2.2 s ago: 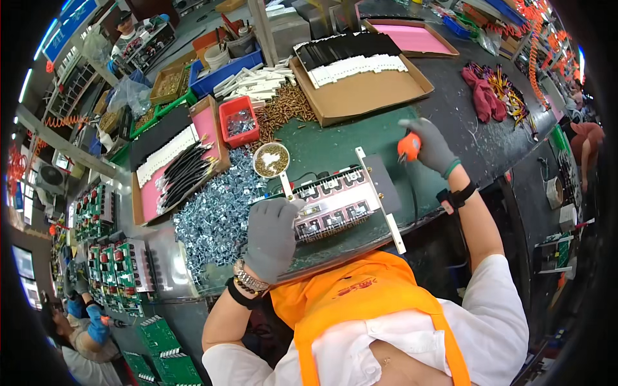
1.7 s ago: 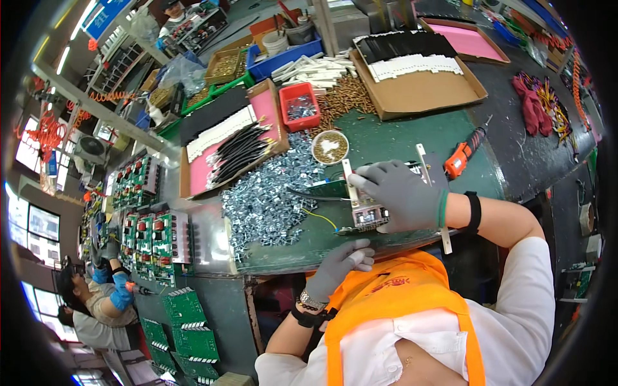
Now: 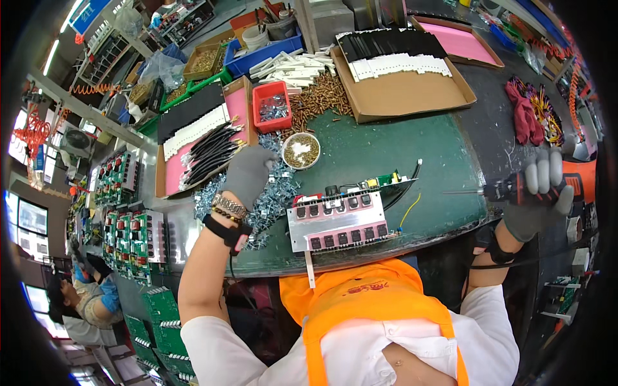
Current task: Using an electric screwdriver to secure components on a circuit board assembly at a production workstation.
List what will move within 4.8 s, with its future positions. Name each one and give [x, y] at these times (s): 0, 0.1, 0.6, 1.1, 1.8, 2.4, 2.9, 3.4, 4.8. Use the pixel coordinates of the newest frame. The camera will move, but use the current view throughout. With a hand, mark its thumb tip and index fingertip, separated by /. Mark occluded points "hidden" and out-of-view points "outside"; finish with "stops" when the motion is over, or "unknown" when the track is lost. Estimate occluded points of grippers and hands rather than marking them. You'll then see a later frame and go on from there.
orange electric screwdriver: [550, 183] [543, 188] [486, 165] [461, 166] [504, 204] [510, 212] [517, 222] [513, 249] [448, 114]
small metal clip with screw: hidden hidden hidden hidden [328, 208] [335, 221] [340, 213] [342, 215] hidden
left hand: [280, 163]/[279, 150] [278, 171]/[277, 166] [270, 163]/[267, 161] [302, 222]/[301, 217] [316, 208]/[328, 202] [338, 225]/[349, 213] [330, 217]/[344, 206] [332, 220]/[342, 209] [364, 253]/[354, 201]
right hand: [567, 192]/[557, 133] [560, 205]/[548, 132] [445, 191]/[431, 93] [396, 173]/[392, 85] [531, 263]/[525, 85] [517, 277]/[527, 118] [513, 298]/[547, 160] [514, 316]/[560, 157] [375, 161]/[382, 89]

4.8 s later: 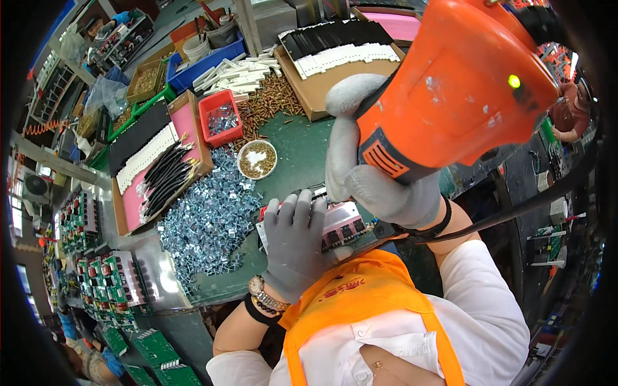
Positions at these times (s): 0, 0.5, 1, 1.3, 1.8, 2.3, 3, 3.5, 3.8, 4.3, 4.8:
orange electric screwdriver: [439, 101] [429, 106] [416, 107] [417, 119] [479, 185] [482, 236] [456, 287] [456, 298] [438, 242] [392, 133] [365, 131]
small metal clip with screw: hidden hidden hidden hidden hidden [272, 248] [275, 251] [275, 249] [275, 246] [240, 257] [270, 225]
left hand: [345, 253]/[324, 203] [344, 252]/[324, 206] [347, 251]/[325, 204] [244, 205]/[234, 185] [238, 190]/[236, 187] [271, 234]/[274, 219] [281, 248]/[286, 236] [279, 245]/[284, 235] [281, 242]/[283, 230] [289, 251]/[274, 231] [299, 266]/[272, 215]
right hand: [353, 161]/[347, 81] [336, 169]/[331, 91] [335, 174]/[330, 96] [352, 175]/[339, 95] [447, 240]/[420, 84] [519, 288]/[533, 116] [474, 340]/[529, 176] [467, 341]/[517, 152] [434, 307]/[363, 50] [345, 191]/[304, 72] [308, 190]/[281, 94]

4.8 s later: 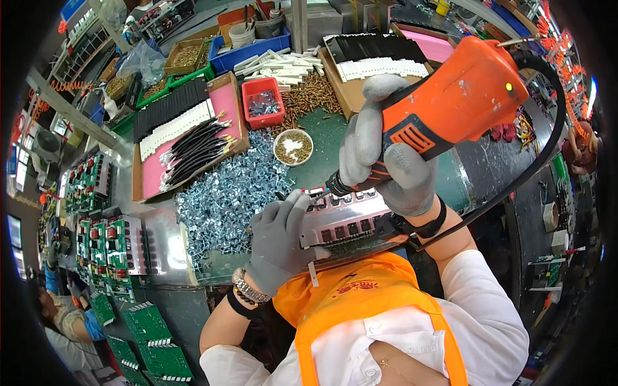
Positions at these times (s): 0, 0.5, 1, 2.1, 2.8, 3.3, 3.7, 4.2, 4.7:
orange electric screwdriver: [435, 114] [421, 119] [378, 86] [374, 76] [371, 94] [435, 113] [480, 173] [481, 202] [517, 201]
left hand: [323, 253]/[308, 198] [319, 253]/[310, 204] [321, 248]/[310, 207] [323, 253]/[309, 203] [323, 252]/[311, 203] [262, 221]/[259, 206] [276, 211]/[277, 208] [272, 211]/[274, 207] [258, 209]/[263, 200]
right hand: [390, 150]/[367, 76] [342, 174]/[320, 93] [305, 177]/[291, 100] [302, 153]/[291, 84] [297, 174]/[290, 114] [359, 178]/[339, 100] [396, 232]/[368, 133] [390, 265]/[378, 160] [502, 247]/[480, 117]

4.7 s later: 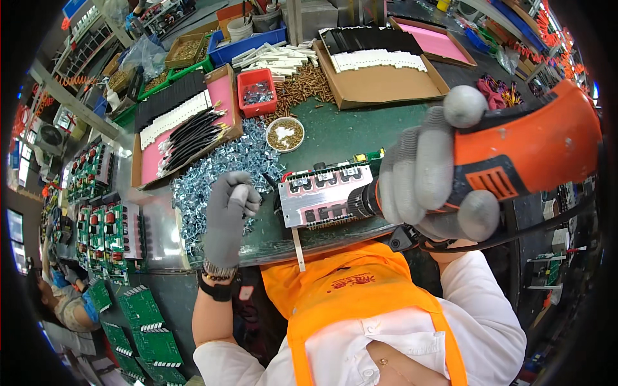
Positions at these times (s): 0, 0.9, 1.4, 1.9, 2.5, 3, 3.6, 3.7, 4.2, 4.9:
orange electric screwdriver: [492, 159] [485, 185] [456, 169] [409, 187] [404, 191] [369, 202] [427, 180] [461, 192] [490, 199] [498, 202]
small metal clip with screw: hidden hidden hidden hidden hidden hidden hidden hidden [314, 227] [328, 228]
left hand: [246, 191]/[252, 182] [307, 225]/[312, 212] [320, 241]/[323, 217] [327, 238]/[331, 215] [327, 240]/[330, 223] [329, 241]/[332, 222] [254, 223]/[254, 219] [253, 222]/[253, 218] [308, 234]/[315, 219] [326, 233]/[327, 219]
right hand: [479, 212]/[442, 75] [452, 253]/[440, 91] [360, 216]/[361, 118] [371, 238]/[347, 124] [344, 261]/[306, 143] [336, 289]/[312, 188] [371, 246]/[343, 130] [418, 258]/[397, 125] [513, 254]/[510, 123] [490, 286]/[508, 175]

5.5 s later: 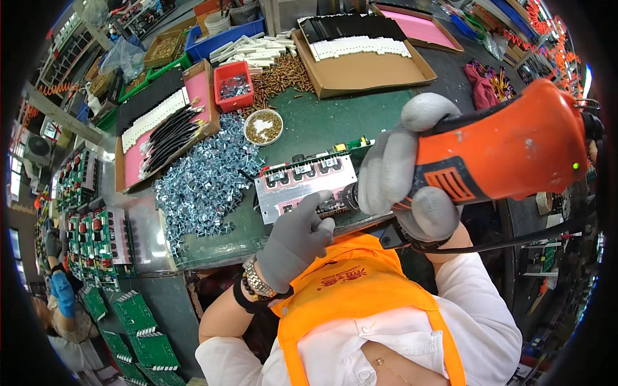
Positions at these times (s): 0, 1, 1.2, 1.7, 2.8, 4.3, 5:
orange electric screwdriver: [473, 159] [421, 191] [447, 154] [442, 126] [426, 186] [485, 167] [505, 211]
left hand: [329, 224]/[328, 208] [335, 231]/[337, 209] [330, 235]/[334, 212] [334, 230]/[337, 209] [342, 229]/[341, 213] [217, 218]/[212, 215] [308, 225]/[316, 213]
right hand: [421, 223]/[399, 105] [372, 245]/[342, 132] [394, 210]/[363, 112] [385, 180]/[342, 96] [379, 276]/[346, 178] [454, 247]/[429, 109] [518, 275]/[542, 172]

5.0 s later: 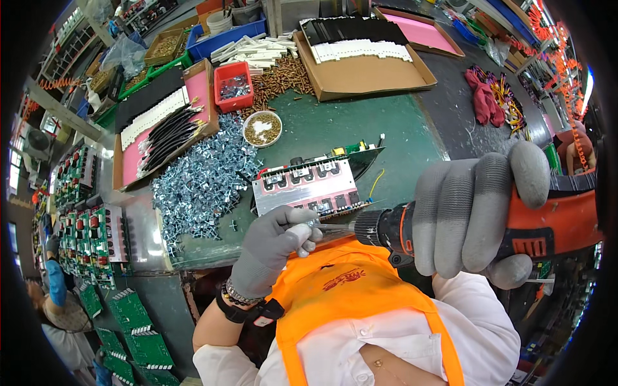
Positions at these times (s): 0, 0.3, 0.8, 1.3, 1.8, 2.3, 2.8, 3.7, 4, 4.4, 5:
orange electric screwdriver: [502, 222] [501, 225] [499, 157] [489, 170] [476, 183] [488, 160] [519, 123] [510, 89] [480, 82] [490, 94] [512, 119]
small metal clip with screw: [314, 224] [318, 225] [345, 207] [349, 203] [347, 208] [347, 202] stops
brass standoff screw: hidden hidden hidden hidden hidden hidden hidden [341, 138] [338, 129] [362, 99] [401, 116]
left hand: [305, 228]/[313, 216] [310, 228]/[315, 218] [349, 223]/[349, 199] [353, 229]/[356, 211] [354, 231]/[355, 219] [291, 161]/[298, 143] [301, 103]/[302, 104] [333, 141]/[334, 135] [333, 135]/[339, 114] [252, 66]/[251, 67] [355, 141]/[355, 132]
right hand: [513, 286]/[541, 184] [504, 298]/[537, 191] [473, 197]/[457, 96] [430, 252]/[432, 130] [407, 259]/[410, 157] [428, 231]/[422, 131] [499, 181]/[487, 86] [529, 115]/[506, 41] [511, 88]/[490, 49] [506, 99]/[494, 68] [530, 151]/[514, 77]

